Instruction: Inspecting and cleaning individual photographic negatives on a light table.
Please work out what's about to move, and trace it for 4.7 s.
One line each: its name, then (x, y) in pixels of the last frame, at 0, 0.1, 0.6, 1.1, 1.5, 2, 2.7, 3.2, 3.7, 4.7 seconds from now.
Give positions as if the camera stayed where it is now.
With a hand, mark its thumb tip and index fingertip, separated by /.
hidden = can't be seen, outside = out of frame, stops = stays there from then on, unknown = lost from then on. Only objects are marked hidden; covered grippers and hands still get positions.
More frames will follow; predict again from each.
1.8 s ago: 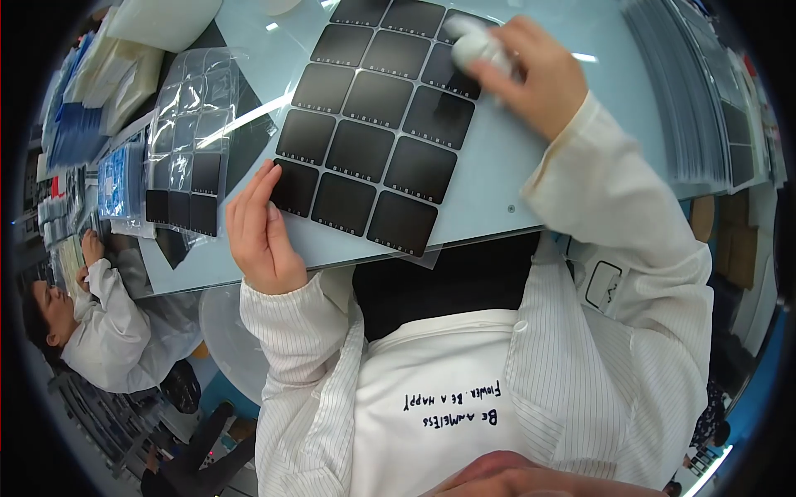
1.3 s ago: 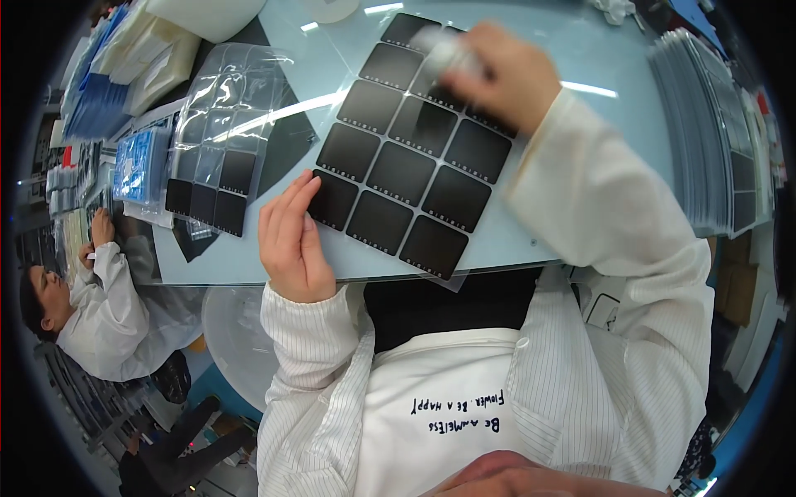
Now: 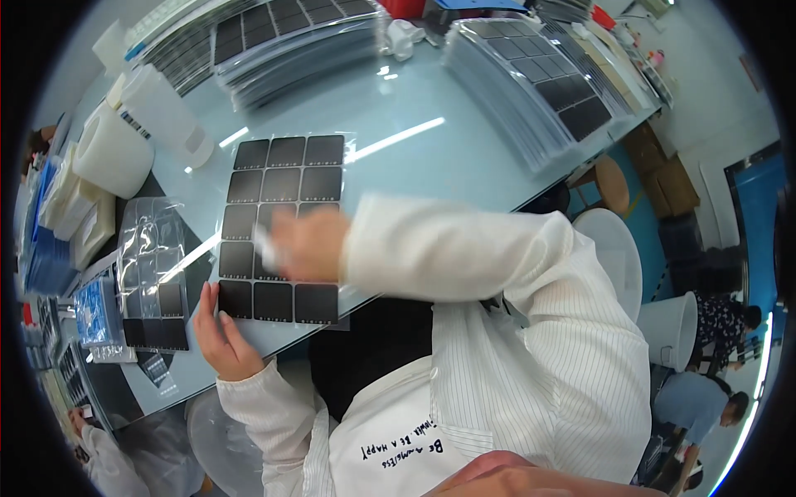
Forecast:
crumpled white wiping cloth: (265, 246) (286, 321) (417, 108) stops
clear sheet of dark film panels: (279, 221) (275, 222) (298, 223) (313, 225) (381, 203) (534, 68) stops
clear sheet of dark film panels: (290, 17) (290, 17) (290, 17) (290, 17) (290, 17) (290, 17) (291, 12) (284, 19) (395, 287) (383, 319)
left hand: (221, 319)/(205, 287) (220, 318)/(203, 286) (269, 339)/(258, 310) (308, 356)/(308, 338) (293, 342)/(294, 326) (303, 282)/(308, 271) (306, 279)/(311, 267) (305, 277)/(311, 265) (249, 331)/(259, 256) (265, 338)/(283, 366)
right hand: (290, 262)/(284, 237) (308, 311)/(298, 292) (424, 125)/(441, 100) (409, 270)/(399, 299) (494, 214)/(482, 199) (622, 96)/(617, 100) (379, 32)/(383, 3) (392, 17)/(369, 6) (473, 165)/(467, 129) (454, 229)/(447, 229)

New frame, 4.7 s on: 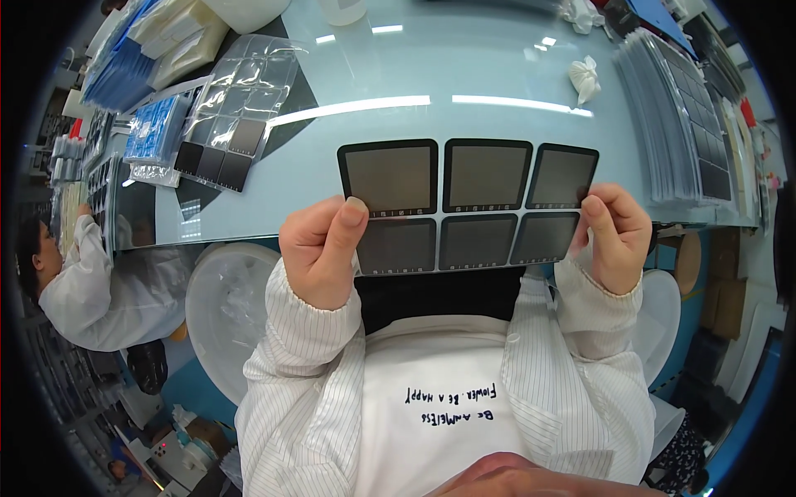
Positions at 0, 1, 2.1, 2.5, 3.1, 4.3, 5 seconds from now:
clear sheet of dark film panels: (478, 248) (478, 258) (475, 254) (497, 258) (523, 255) (500, 182) (485, 98)
dark square film panel: hidden hidden hidden hidden hidden (474, 258) (466, 195)
dark square film panel: (398, 245) (393, 249) (382, 181) (405, 183) (453, 185) (412, 69) hidden
left hand: (351, 201)/(347, 243) (322, 200)/(342, 251) (346, 239)/(356, 255) (385, 243)/(373, 272) (431, 259)/(429, 268) (346, 232)/(346, 260) (287, 219)/(319, 231)
right hand: (589, 200)/(579, 197) (609, 210)/(593, 204) (648, 173)/(636, 156) (655, 181)/(646, 157) (660, 180)/(656, 157) (676, 136)/(670, 106) (674, 62)/(653, 41)

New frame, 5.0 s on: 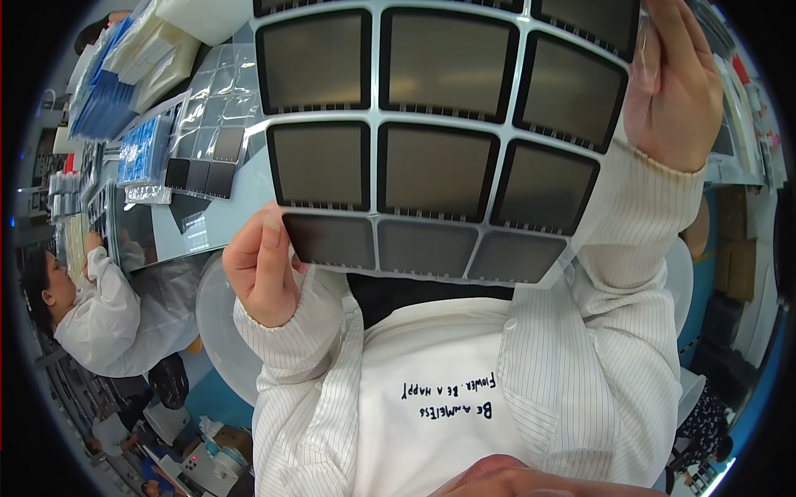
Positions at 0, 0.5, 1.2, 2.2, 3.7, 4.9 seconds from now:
clear sheet of dark film panels: (448, 65) (488, 51) (592, 50) (491, 30) (446, 132) (431, 137)
dark square film panel: (435, 171) (473, 150) (570, 139) (484, 112) (456, 193) (436, 185)
left hand: (264, 222)/(300, 228) (300, 226)/(319, 250) (401, 231)/(399, 242) (308, 197)/(330, 193) (351, 235)/(346, 267) (433, 198)/(380, 200)

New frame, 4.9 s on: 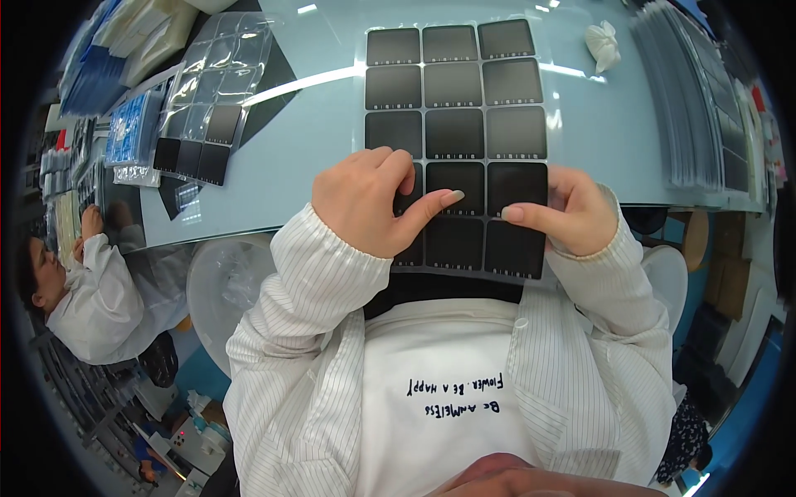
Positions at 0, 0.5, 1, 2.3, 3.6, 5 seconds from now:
clear sheet of dark film panels: (454, 133) (437, 133) (456, 137) (405, 125) (453, 139) (449, 179)
dark square film panel: (454, 186) (437, 189) (400, 176) (336, 61) (224, 129) hidden
dark square film panel: (393, 87) (393, 85) (389, 91) (351, 74) (227, 124) hidden
left hand: (450, 201)/(391, 198) (448, 196)/(401, 196) (406, 187)/(380, 194) (337, 56)/(344, 105) (193, 127)/(244, 129) (260, 202)/(269, 213)
right hand: (511, 218)/(501, 197) (476, 207)/(462, 187) (518, 213)/(510, 186) (459, 81)/(420, 92) (613, 119)/(521, 37) (527, 157)/(521, 116)

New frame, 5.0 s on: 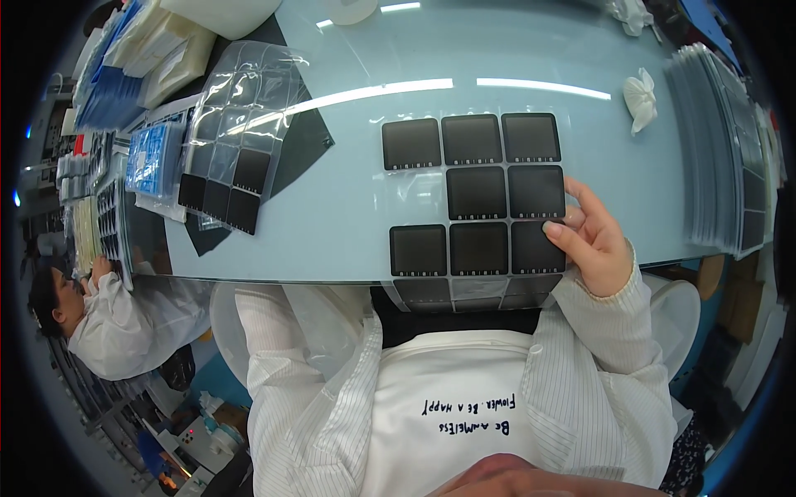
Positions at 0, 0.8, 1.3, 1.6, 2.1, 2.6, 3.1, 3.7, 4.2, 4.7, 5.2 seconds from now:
clear sheet of dark film panels: (479, 247) (481, 246) (477, 239) (485, 228) (481, 199) (482, 181) (492, 167) (481, 151) stops
mostly empty clear plastic sheet: (239, 130) (239, 130) (239, 130) (239, 130) (239, 130) (239, 130) (239, 130) (238, 123) (262, 218) (286, 220) (287, 269)
dark square film panel: (192, 191) (192, 191) (192, 191) (192, 191) (192, 191) (192, 191) (192, 191) (180, 171) (175, 309) (279, 430) (321, 429)
dark square film panel: (215, 200) (215, 200) (215, 200) (215, 200) (215, 200) (215, 200) (215, 200) (217, 182) (258, 314) (278, 365) (303, 417)
left hand: (286, 239)/(294, 247) (401, 333)/(409, 304) (388, 327)/(378, 260) (370, 314)/(361, 244) (360, 281)/(361, 216) (379, 264)/(370, 202) (229, 217)/(210, 202) (175, 185)/(170, 182) (170, 338)/(180, 332) (351, 428)/(307, 386) (213, 348)/(216, 338)
right hand: (554, 225)/(551, 177) (558, 222)/(557, 169) (553, 220)/(561, 164) (579, 203)/(581, 145) (586, 165)/(580, 111) (573, 141)/(574, 95) (577, 131)/(575, 104) (658, 211)/(657, 173) (284, 373)/(239, 255) (369, 403)/(260, 317) (414, 441)/(288, 322)

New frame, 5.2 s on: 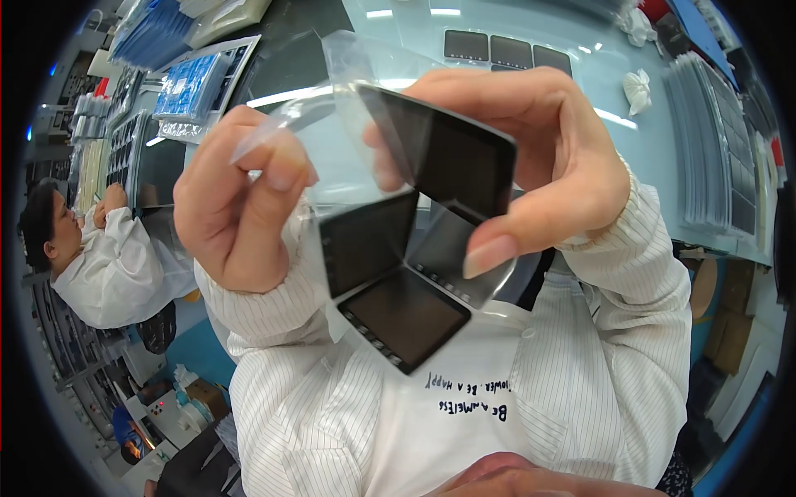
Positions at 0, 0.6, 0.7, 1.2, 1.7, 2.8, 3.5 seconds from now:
mostly empty clear plastic sheet: (354, 143) (290, 78) (255, 63) (257, 54) (260, 52) (340, 119) (354, 116)
dark square film panel: (445, 152) (431, 95) (464, 67) (460, 74) (456, 69) (503, 65) (503, 65)
dark square film panel: (367, 240) (213, 169) (206, 146) (217, 141) (218, 149) (388, 262) (449, 231)
left hand: (287, 155)/(281, 165) (136, 157)/(149, 148) (132, 149)/(148, 143) (136, 147)/(159, 138) (125, 157)/(149, 150) (234, 337)/(291, 288) (246, 187)/(297, 196)
right hand: (482, 279)/(386, 132) (462, 237)/(383, 78) (480, 142)/(453, 40) (473, 94)/(470, 71) (470, 87)/(471, 63) (390, 326)/(377, 169) (445, 322)/(429, 145)

